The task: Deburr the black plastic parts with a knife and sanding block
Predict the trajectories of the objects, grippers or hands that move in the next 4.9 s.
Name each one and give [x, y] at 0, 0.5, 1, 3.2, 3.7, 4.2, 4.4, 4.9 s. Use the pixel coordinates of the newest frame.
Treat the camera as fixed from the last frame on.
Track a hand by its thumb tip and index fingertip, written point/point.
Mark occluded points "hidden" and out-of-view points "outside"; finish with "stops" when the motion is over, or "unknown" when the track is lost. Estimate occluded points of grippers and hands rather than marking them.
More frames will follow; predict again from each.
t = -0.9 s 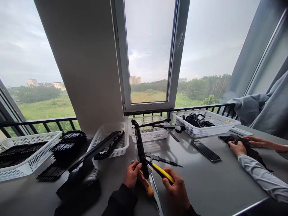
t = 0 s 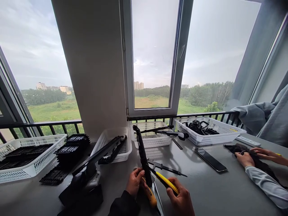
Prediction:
long black plastic part: [143, 156] [143, 156] [144, 156] hidden [146, 160] [145, 163] [145, 166] [146, 166]

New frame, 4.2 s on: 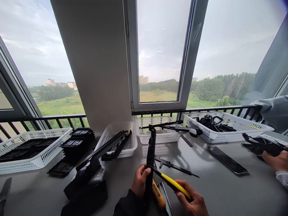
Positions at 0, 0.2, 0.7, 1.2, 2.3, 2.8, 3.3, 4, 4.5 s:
long black plastic part: [151, 161] [151, 163] [152, 164] [152, 164] [153, 164] [153, 165] [153, 170] [154, 177] [155, 176]
yellow and black utility knife: [176, 185] [176, 185] [178, 182] [179, 181] [173, 178] [175, 179] [174, 181] [178, 181] [177, 183]
left hand: [152, 166]/[152, 170] [152, 170]/[152, 170] [152, 175]/[150, 158] [153, 176]/[148, 156] [156, 175]/[149, 157] [158, 173]/[148, 159] unknown
right hand: [176, 188]/[173, 185] [178, 188]/[174, 184] [178, 186]/[176, 181] [180, 185]/[178, 181] [176, 183]/[174, 179] [176, 184]/[174, 179] [175, 187]/[173, 182] [177, 186]/[175, 181] [178, 187]/[176, 182]

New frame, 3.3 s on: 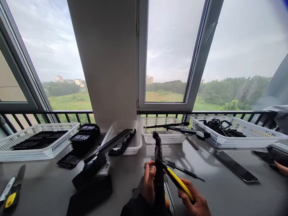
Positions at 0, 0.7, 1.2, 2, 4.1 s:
long black plastic part: [158, 169] [158, 175] [159, 175] [159, 175] [158, 180]
yellow and black utility knife: [179, 181] [182, 182] [182, 183] stops

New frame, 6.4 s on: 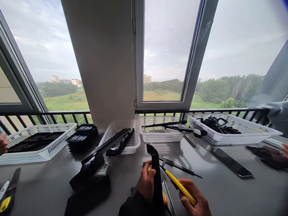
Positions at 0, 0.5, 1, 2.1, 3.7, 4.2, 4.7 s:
long black plastic part: hidden [160, 180] [159, 180] [160, 183] hidden hidden [156, 185]

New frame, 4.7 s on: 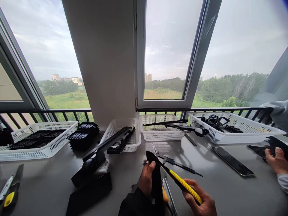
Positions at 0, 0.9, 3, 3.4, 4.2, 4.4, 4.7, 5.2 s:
long black plastic part: [157, 182] [157, 183] hidden [159, 186] stops
yellow and black utility knife: [185, 185] [185, 185] [182, 178] [181, 178] [180, 177] [185, 176] stops
right hand: [184, 187]/[181, 185] [184, 187]/[182, 186] [182, 182]/[179, 175] [183, 182]/[179, 174] [182, 181]/[178, 175] [185, 179]/[182, 173] stops

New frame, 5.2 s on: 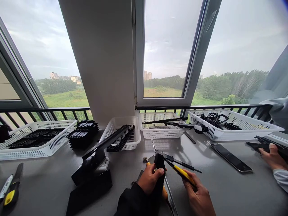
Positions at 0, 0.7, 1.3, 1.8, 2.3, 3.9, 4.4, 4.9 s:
left hand: [165, 170]/[167, 172] [164, 169]/[164, 173] [164, 168]/[164, 172] [165, 169]/[166, 172] [165, 169]/[166, 172] [154, 156]/[160, 160] [154, 157]/[160, 161] [154, 157]/[159, 163]
right hand: [183, 178]/[180, 170] [181, 178]/[177, 172] [180, 178]/[176, 172] [181, 179]/[177, 172] [181, 178]/[178, 171] [182, 178]/[177, 171] [180, 179]/[176, 173] [179, 180]/[175, 173]

